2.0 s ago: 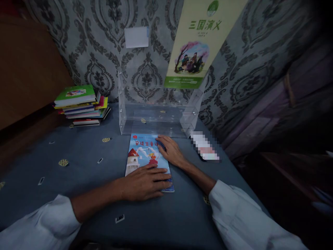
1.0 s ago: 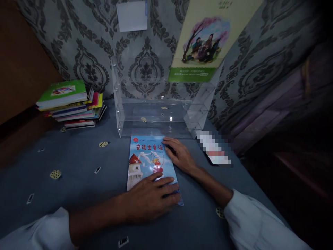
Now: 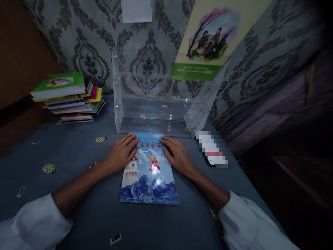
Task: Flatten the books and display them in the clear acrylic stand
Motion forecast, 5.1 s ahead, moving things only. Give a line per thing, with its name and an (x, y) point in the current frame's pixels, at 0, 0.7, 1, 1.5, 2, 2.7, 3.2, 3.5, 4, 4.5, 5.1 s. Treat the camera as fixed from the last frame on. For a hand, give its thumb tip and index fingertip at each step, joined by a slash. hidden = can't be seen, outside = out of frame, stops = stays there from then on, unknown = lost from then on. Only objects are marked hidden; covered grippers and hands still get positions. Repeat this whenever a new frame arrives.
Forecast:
left hand: (137, 149)/(139, 140) (137, 149)/(138, 140) (138, 148)/(140, 141) (155, 146)/(164, 143) (159, 145)/(167, 141) (165, 147)/(168, 142) (164, 147)/(166, 142) (164, 149)/(166, 143) (163, 148)/(167, 143) (163, 148)/(166, 143) (164, 156)/(169, 152)
right hand: (163, 148)/(158, 142) (163, 149)/(158, 142) (166, 161)/(160, 152) (168, 162)/(160, 154) (168, 163)/(162, 155) (168, 162)/(164, 162) (168, 163)/(164, 161) (168, 163)/(163, 161) (168, 163)/(164, 161) (170, 161)/(165, 160) (172, 159)/(165, 156)

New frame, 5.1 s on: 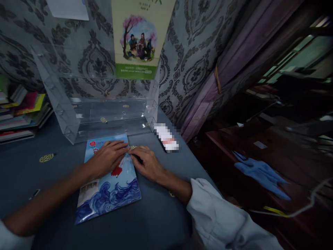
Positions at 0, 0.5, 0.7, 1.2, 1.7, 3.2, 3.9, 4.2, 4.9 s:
blue fairy tale book: (108, 174) (107, 173) (108, 173) (108, 171) (109, 170) (110, 170) (110, 168) stops
left hand: (125, 155)/(131, 150) (124, 164)/(132, 156) (126, 170)/(136, 162) (131, 201)/(141, 192) (127, 206)/(142, 197) (121, 192)/(132, 182) (77, 176)/(93, 168) (64, 215)/(89, 202) (114, 212)/(132, 204)
right hand: (132, 156)/(126, 155) (134, 152)/(127, 150) (132, 154)/(126, 151) (132, 154)/(126, 152) (132, 156)/(125, 153) (120, 149)/(116, 142) stops

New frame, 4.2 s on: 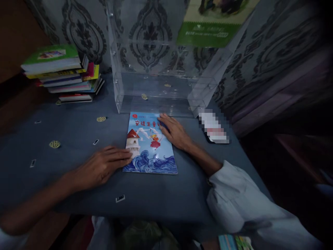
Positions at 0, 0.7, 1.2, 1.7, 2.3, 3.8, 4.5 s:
left hand: (118, 163)/(135, 161) (153, 176)/(169, 176) (163, 176)/(175, 176) (163, 175)/(176, 175) (158, 174)/(173, 175) (160, 176)/(172, 174) (129, 125)/(131, 118)
right hand: (159, 127)/(156, 119) (159, 126)/(155, 119) (161, 126)/(156, 119) (171, 152)/(163, 140) (176, 166)/(165, 152) (164, 133)/(160, 125) (162, 127)/(161, 119)

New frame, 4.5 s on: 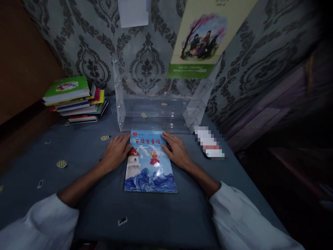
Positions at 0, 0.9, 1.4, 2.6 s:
blue fairy tale book: (149, 159) (154, 165) (160, 146) (157, 140)
left hand: (130, 143)/(133, 136) (140, 142)/(141, 137) (139, 129)/(142, 117) (143, 145)/(140, 138)
right hand: (161, 144)/(160, 136) (162, 145)/(161, 134) (184, 132)/(178, 118) (177, 151)/(176, 134)

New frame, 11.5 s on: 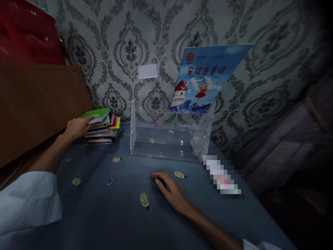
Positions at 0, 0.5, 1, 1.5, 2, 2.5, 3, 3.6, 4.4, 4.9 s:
bright green book: (95, 115) (92, 129) (110, 182) (108, 183) (108, 183) (108, 185) (125, 204) (164, 194) stops
left hand: (93, 124)/(94, 118) (92, 143)/(96, 131) (108, 212)/(119, 196) (98, 126)/(101, 118) (98, 135)/(96, 125) (105, 172)/(106, 160) (120, 183)/(120, 168) (153, 173)/(152, 162) (147, 174)/(148, 163) (168, 169)/(174, 164)
right hand: (156, 179)/(150, 177) (156, 179)/(150, 178) (155, 179)/(150, 178) (156, 179)/(150, 178) (155, 180)/(150, 178) (134, 193)/(130, 180) (148, 206)/(143, 189) (183, 184)/(177, 174) (177, 179)/(173, 169) (179, 180)/(174, 169)

